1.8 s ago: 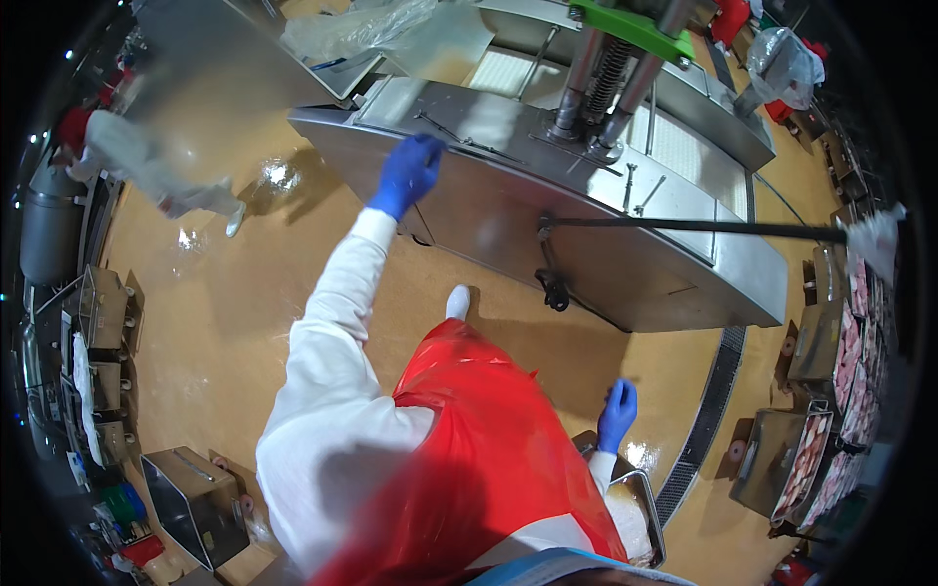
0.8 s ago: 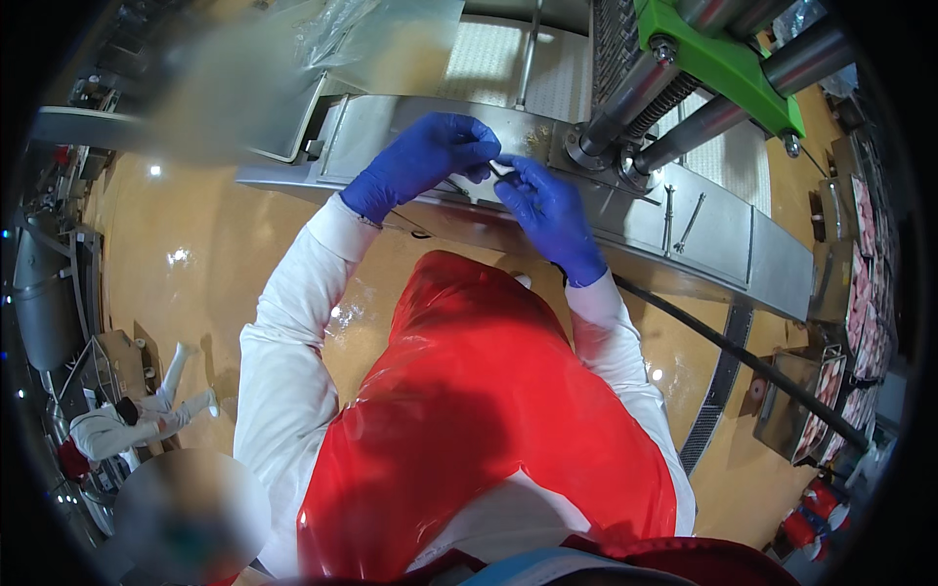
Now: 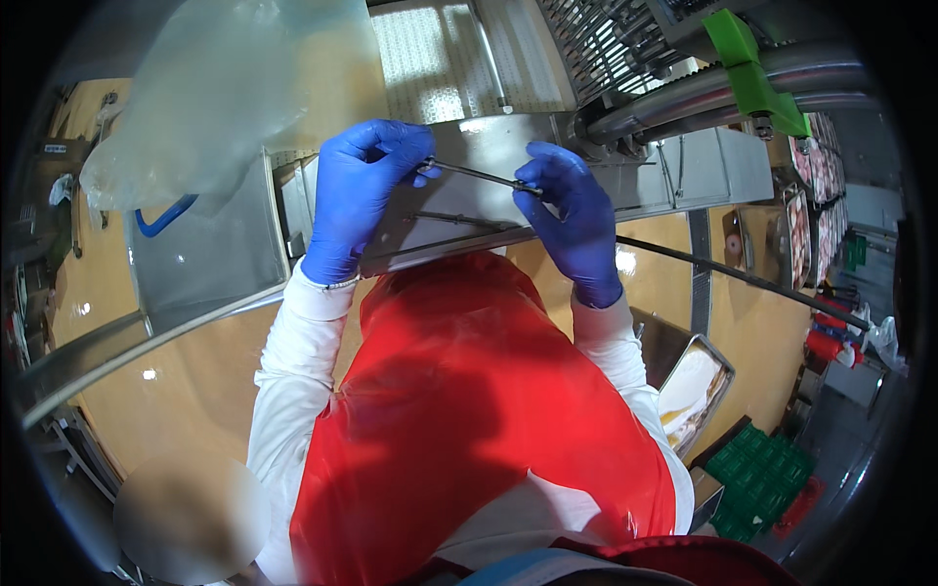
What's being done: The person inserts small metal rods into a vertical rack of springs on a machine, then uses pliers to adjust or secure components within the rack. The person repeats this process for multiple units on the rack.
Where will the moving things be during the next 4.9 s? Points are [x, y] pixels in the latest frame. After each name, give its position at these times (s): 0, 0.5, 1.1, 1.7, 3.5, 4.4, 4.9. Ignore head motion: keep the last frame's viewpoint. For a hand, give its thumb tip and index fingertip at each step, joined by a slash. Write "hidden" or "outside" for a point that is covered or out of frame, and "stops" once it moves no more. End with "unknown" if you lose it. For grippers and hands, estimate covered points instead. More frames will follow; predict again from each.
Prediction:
thin metal rod (injector needle): [487, 177] [514, 167] [532, 183] [541, 190] [503, 0] [550, 17] [565, 34]
left hand: [422, 142]/[424, 141] [458, 197]/[460, 215] [438, 184]/[459, 161] [442, 184]/[477, 166] outside outside outside
right hand: [520, 194]/[531, 148] [520, 175]/[518, 162] [541, 185]/[542, 180] [553, 194]/[553, 190] [516, 15]/outside [554, 24]/[555, 27] [573, 53]/[575, 65]

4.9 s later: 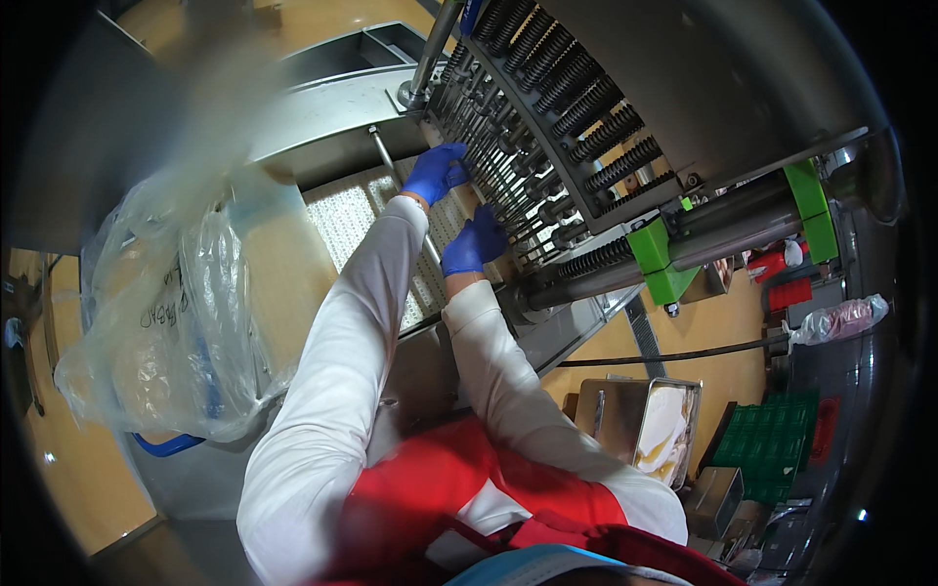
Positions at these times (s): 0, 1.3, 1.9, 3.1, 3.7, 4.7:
left hand: [455, 146]/[460, 143] [466, 107]/[463, 114] [457, 114]/[424, 103] [463, 121]/[465, 122] [445, 88]/[443, 90] [471, 78]/[467, 78]
right hand: [487, 207]/[489, 215] [473, 213]/[468, 210] [445, 120]/[432, 112] [444, 124]/[427, 114] [441, 111]/[424, 102] [452, 88]/[439, 80]

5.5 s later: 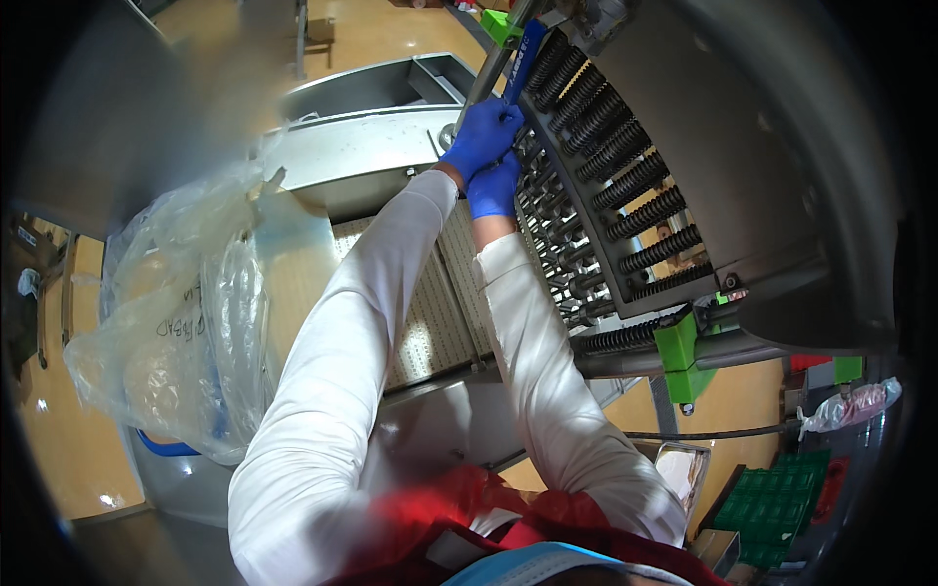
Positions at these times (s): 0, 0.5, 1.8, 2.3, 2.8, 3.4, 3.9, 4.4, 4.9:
left hand: [516, 120]/[513, 114] [520, 122]/[516, 118] [550, 219]/[551, 211] [509, 102]/[509, 92] [526, 90]/[524, 86] [513, 96]/[527, 86] [518, 91]/[532, 85] [523, 93]/[532, 91] [508, 89]/[521, 76]
right hand: [505, 141]/[486, 124] [501, 140]/[485, 124] [499, 157]/[496, 143] [528, 141]/[493, 135] stops

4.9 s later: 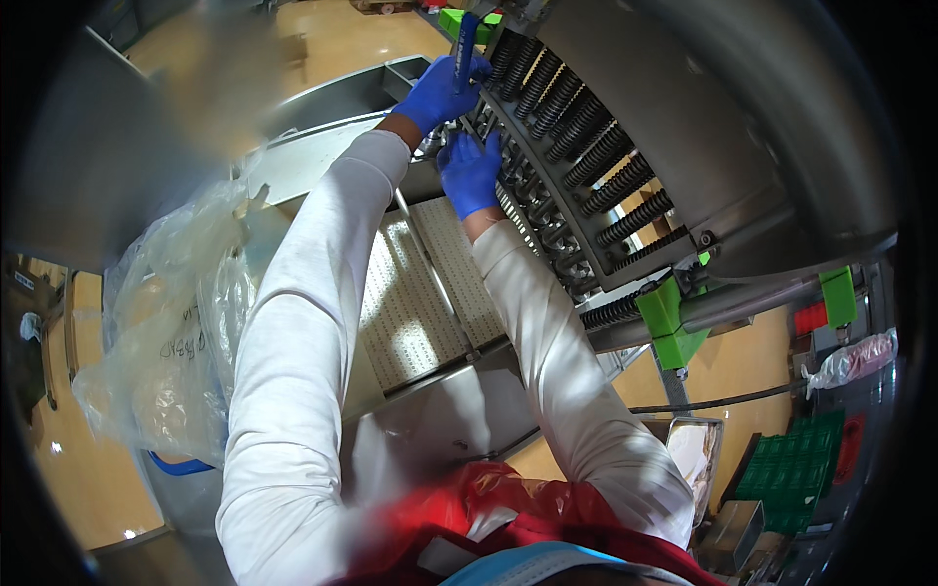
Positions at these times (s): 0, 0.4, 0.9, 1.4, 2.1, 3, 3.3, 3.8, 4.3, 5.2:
left hand: [477, 84]/[489, 70] [464, 351]/[477, 348] [441, 401]/[449, 397] [497, 82]/[490, 74] [492, 77]/[499, 72] [489, 82]/[501, 77] [498, 82]/[497, 81] [493, 81]/[499, 76] stops
right hand: [500, 131]/[464, 129] [507, 116]/[477, 112] [499, 127]/[464, 120] [501, 133]/[467, 131] [500, 131]/[466, 132] [499, 132]/[464, 131] [501, 132]/[464, 132] [502, 129]/[468, 127] [498, 126]/[478, 125] [500, 127]/[478, 126]

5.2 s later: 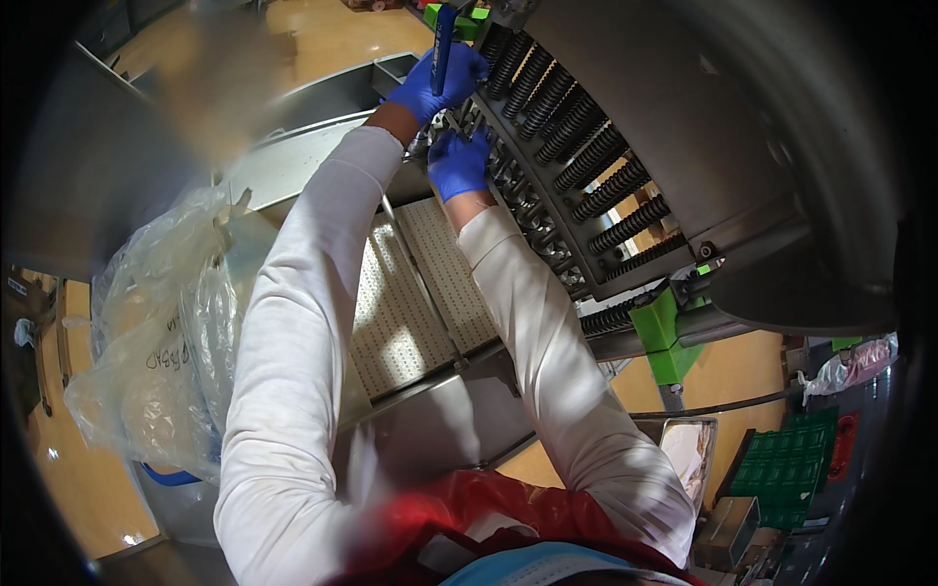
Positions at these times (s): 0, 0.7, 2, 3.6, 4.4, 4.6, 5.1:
left hand: [475, 72]/[486, 69] [488, 75]/[488, 67] [468, 74]/[463, 67] [466, 77]/[458, 73] [471, 84]/[459, 80] [488, 87]/[479, 76] [438, 72]/[430, 80]
right hand: [485, 124]/[463, 124] [489, 124]/[461, 125] [482, 119]/[453, 115] [480, 123]/[446, 115] [478, 125]/[458, 114] [472, 120]/[456, 110] [449, 112]/[435, 100]

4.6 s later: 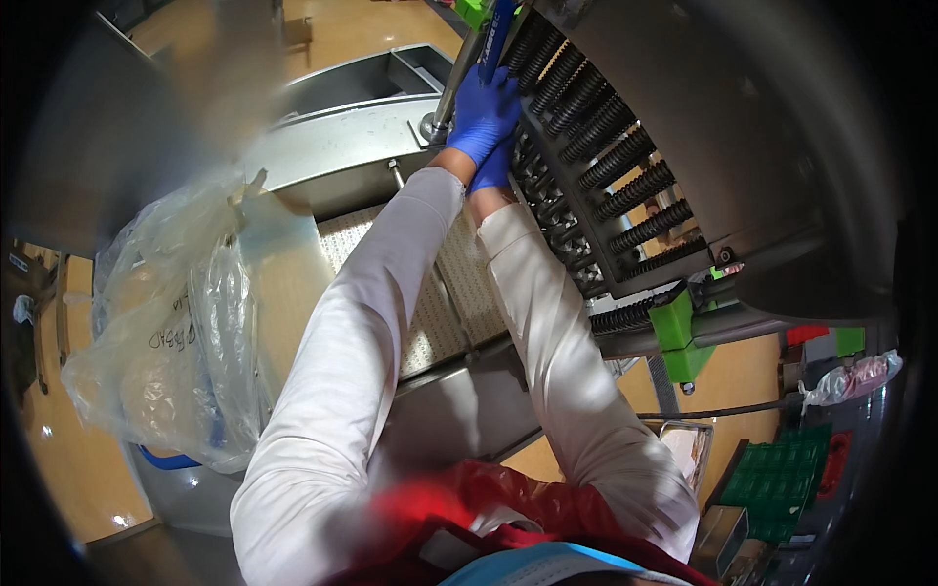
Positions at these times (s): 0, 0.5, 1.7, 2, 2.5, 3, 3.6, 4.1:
left hand: [510, 82]/[502, 71] [461, 65]/[452, 73] [503, 76]/[495, 78] [482, 71]/[474, 78] [500, 76]/[493, 73] [498, 80]/[489, 77] [520, 89]/[510, 81] [513, 83]/[501, 87]
right hand: [491, 114]/[476, 104] [469, 105]/[454, 92] [508, 117]/[480, 102] [493, 109]/[475, 93] [480, 113]/[469, 106] [493, 111]/[479, 102] [489, 118]/[477, 110] [494, 109]/[483, 98]

